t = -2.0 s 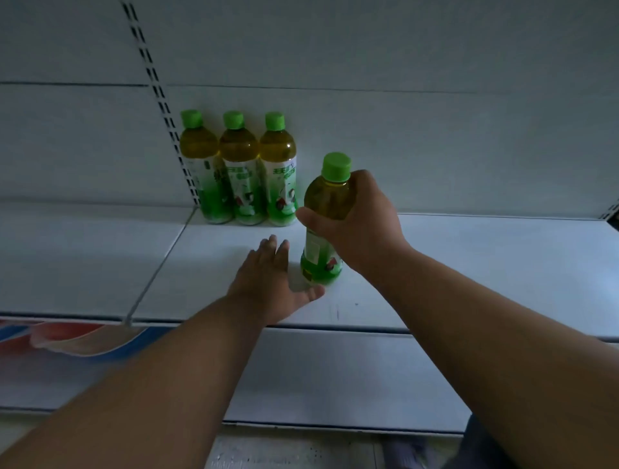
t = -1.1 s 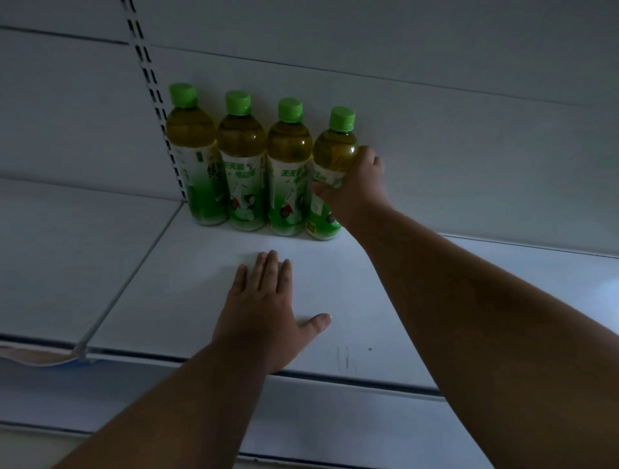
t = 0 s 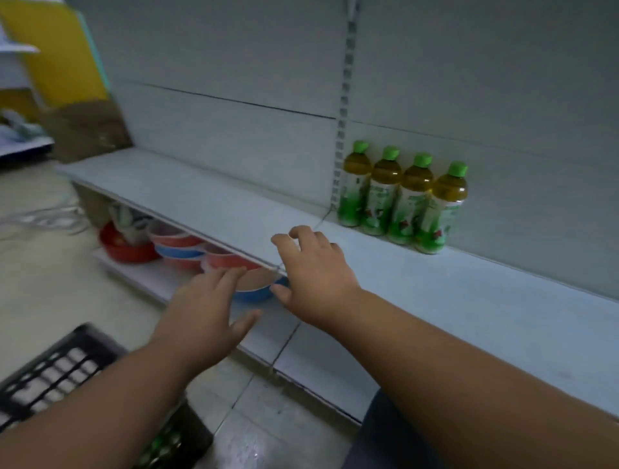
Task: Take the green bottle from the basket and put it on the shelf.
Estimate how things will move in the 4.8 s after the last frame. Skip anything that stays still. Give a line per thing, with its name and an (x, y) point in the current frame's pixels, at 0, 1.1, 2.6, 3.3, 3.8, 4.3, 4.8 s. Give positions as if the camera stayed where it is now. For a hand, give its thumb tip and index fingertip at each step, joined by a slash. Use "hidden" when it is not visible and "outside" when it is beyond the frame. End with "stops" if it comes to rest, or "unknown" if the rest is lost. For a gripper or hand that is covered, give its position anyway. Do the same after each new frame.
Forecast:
green tea bottle: hidden outside outside outside outside (281, 210) (369, 207)
left hand: (262, 311)/(244, 272) outside outside outside (25, 417)/outside (298, 285)/(272, 236) (362, 275)/(337, 236)
right hand: (274, 283)/(276, 235) outside outside outside outside (246, 203)/(290, 180) (349, 198)/(381, 186)

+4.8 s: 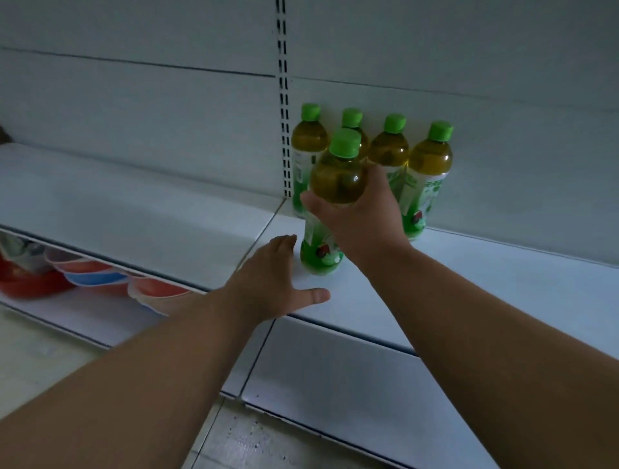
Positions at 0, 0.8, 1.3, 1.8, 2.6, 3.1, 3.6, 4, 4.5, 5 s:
green tea bottle: (332, 201) (298, 182) (290, 176) (284, 172) stops
left hand: (334, 291)/(294, 236) (323, 282)/(278, 233) (323, 283)/(280, 234) (221, 331)/(192, 278) unknown
right hand: (301, 191)/(343, 166) (283, 205)/(310, 184) (276, 201)/(311, 178) (235, 301)/(241, 241) unknown

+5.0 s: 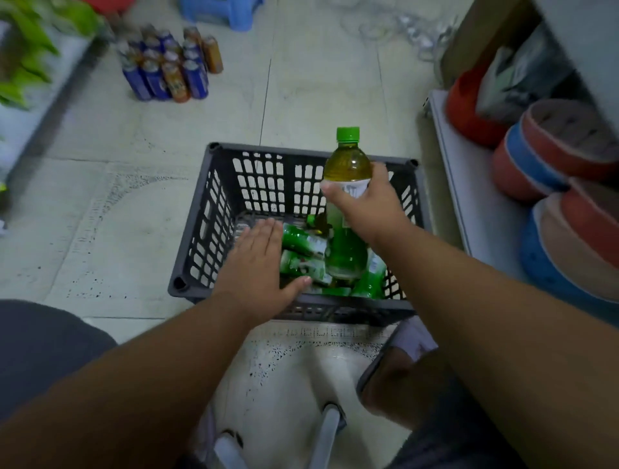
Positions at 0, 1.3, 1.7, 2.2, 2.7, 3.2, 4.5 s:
green tea bottle: (346, 205) hidden outside outside outside outside outside
left hand: (312, 272)/(276, 217) outside outside outside outside outside (364, 271)/(331, 236)

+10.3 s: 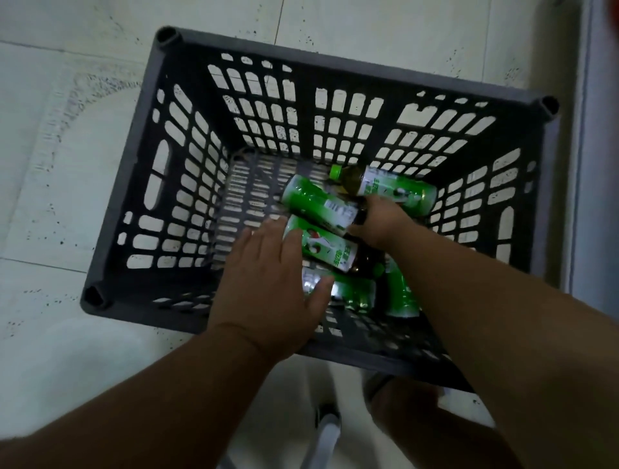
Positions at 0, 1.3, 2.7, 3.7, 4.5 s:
green tea bottle: (326, 206) (333, 186) hidden hidden hidden
left hand: (325, 278)/(290, 240) (331, 271)/(299, 227) unknown
right hand: (345, 229)/(362, 207) (312, 181)/(344, 157) unknown

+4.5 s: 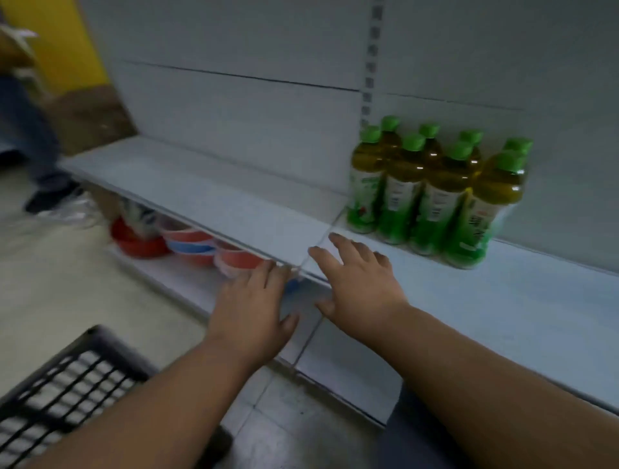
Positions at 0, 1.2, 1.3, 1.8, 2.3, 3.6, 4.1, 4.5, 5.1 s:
green tea bottle: outside outside outside outside outside (239, 266) (413, 215) (369, 197) (355, 189)
left hand: (299, 317)/(282, 274) outside outside outside outside (294, 322)/(236, 245) (401, 284)/(365, 227) (372, 265)/(335, 226) (370, 267)/(329, 226)
right hand: (316, 295)/(311, 241) outside outside/(75, 462) (111, 457)/(89, 433) (80, 467)/(58, 444) (215, 251)/(261, 194) (378, 210)/(414, 180) (348, 195)/(380, 173) (341, 209)/(370, 195)

